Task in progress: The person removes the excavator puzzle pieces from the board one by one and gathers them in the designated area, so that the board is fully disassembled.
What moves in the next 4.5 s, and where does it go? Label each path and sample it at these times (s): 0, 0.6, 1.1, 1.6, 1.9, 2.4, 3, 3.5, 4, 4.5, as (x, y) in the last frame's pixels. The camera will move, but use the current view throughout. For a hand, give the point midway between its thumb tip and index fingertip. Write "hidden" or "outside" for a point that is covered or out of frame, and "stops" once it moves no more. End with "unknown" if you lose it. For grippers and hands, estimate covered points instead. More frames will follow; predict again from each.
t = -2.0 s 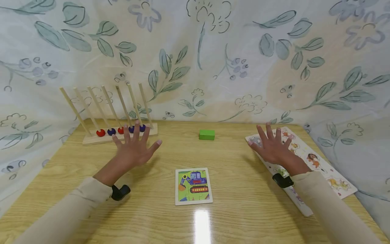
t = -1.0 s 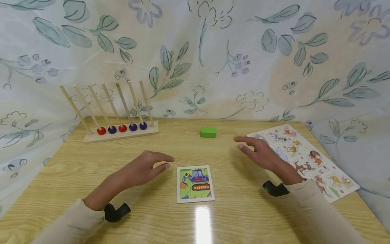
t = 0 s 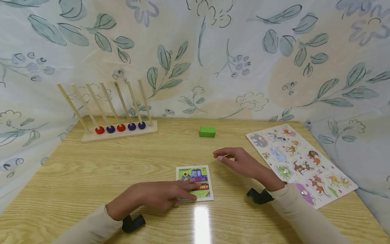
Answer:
right hand: (217, 156) (208, 161) (197, 167) (190, 168) (187, 170) (186, 170) (187, 172) stops

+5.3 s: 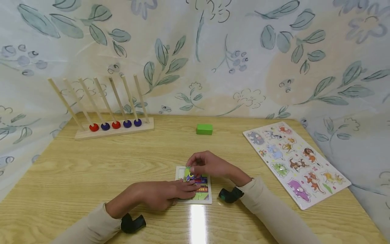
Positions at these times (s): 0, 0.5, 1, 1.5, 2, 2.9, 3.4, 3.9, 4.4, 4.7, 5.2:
green corner puzzle piece with excavator arm joint: (189, 174) (192, 175) (200, 167) (213, 161) (218, 159) stops
right hand: (190, 169) (195, 169) (201, 162) (214, 157) (219, 155) (208, 155) (197, 165) (192, 171) (192, 171) (191, 172) (190, 169)

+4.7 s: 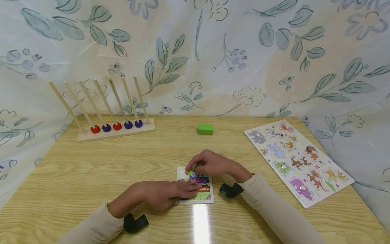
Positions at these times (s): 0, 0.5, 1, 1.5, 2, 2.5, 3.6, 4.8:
puzzle piece with blue excavator cab window: (192, 174) (193, 172) (194, 172) (196, 171) (197, 172) (205, 165) (231, 157) (234, 159)
right hand: (192, 172) (191, 169) (192, 168) (196, 168) (197, 171) (206, 161) (232, 152) (234, 155)

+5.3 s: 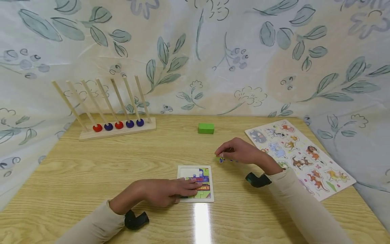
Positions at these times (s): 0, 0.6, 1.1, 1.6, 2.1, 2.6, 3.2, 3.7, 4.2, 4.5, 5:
right hand: (220, 156) (206, 168) (202, 174) (201, 173) (200, 174) (200, 172) (198, 172) (197, 170) (200, 170) (199, 173) (200, 175)

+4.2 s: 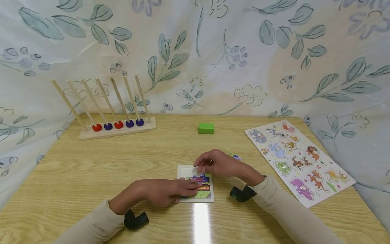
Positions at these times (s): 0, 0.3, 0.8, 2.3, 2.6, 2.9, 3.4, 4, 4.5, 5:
green and blue corner puzzle piece: (203, 169) (203, 171) (202, 172) (232, 154) (236, 156) (242, 157) stops
right hand: (199, 169) (199, 172) (199, 174) (232, 152) (238, 153) (243, 152) (245, 153) (239, 150) (215, 164) (195, 176)

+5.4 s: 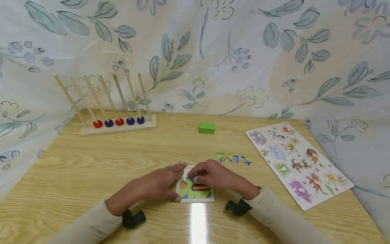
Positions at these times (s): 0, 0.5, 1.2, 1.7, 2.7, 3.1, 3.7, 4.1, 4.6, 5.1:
puzzle piece with orange excavator bucket: (185, 184) (185, 183) (186, 183) (189, 182) (220, 172) (224, 171) (223, 168) (221, 167) (222, 168) hidden
left hand: (184, 185) (184, 183) (185, 184) (185, 184) (195, 192) (191, 196) (191, 189) (191, 194) (190, 189) (191, 188)
right hand: (192, 178) (191, 178) (188, 183) (192, 177) (224, 168) (227, 167) (225, 165) (225, 164) (223, 164) (207, 174)

